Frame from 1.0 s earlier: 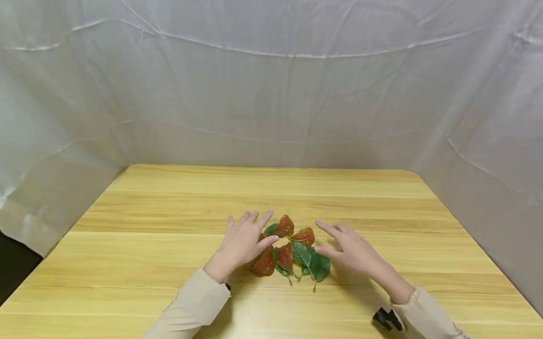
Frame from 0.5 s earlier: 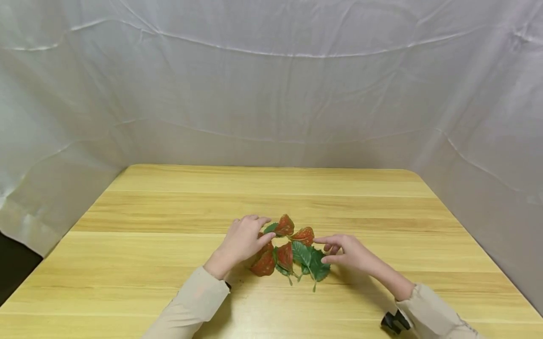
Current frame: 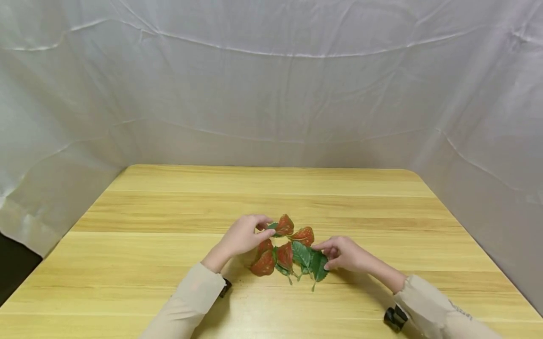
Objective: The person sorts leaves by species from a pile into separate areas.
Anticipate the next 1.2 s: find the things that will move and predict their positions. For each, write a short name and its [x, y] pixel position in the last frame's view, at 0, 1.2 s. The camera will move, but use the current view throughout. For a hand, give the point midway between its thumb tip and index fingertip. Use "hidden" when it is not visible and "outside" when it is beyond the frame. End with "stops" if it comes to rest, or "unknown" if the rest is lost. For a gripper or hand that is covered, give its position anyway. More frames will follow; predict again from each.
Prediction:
left hand: [276, 227] [294, 218]

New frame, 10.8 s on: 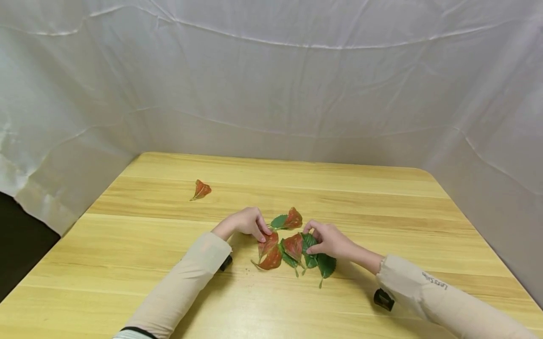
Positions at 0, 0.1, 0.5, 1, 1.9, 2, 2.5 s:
green leaf: [308, 243] [308, 242] [307, 227] [316, 216] [320, 199] stops
right hand: [307, 244] [308, 244] [312, 230] [320, 216] [322, 201] stops

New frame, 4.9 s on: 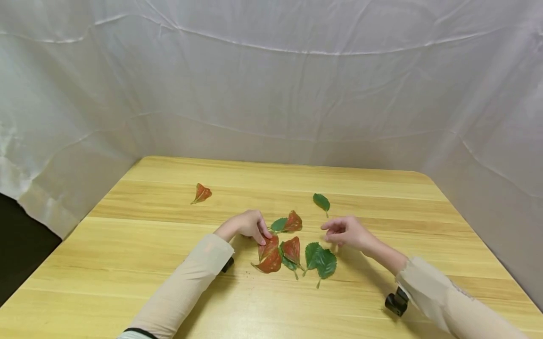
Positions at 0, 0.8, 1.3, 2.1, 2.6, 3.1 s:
left hand: [269, 241] [269, 240] [270, 240] [278, 222] [293, 219] [297, 221]
right hand: [325, 234] [324, 256] stops

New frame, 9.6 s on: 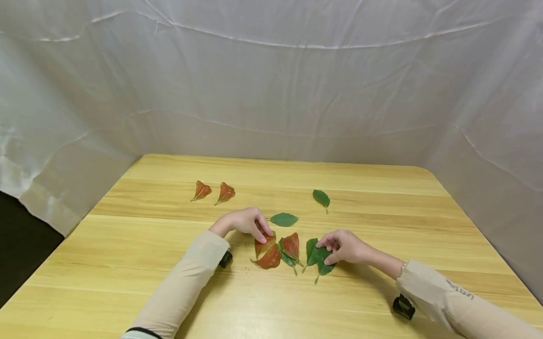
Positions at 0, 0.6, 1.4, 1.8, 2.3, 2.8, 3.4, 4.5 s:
green leaf: [325, 261] [328, 261] [331, 248] [338, 232] [344, 217] [344, 204] [342, 200] [341, 199]
right hand: [322, 256] [329, 259] [334, 245] [343, 223] [352, 215] [350, 201] [348, 198] [335, 208]

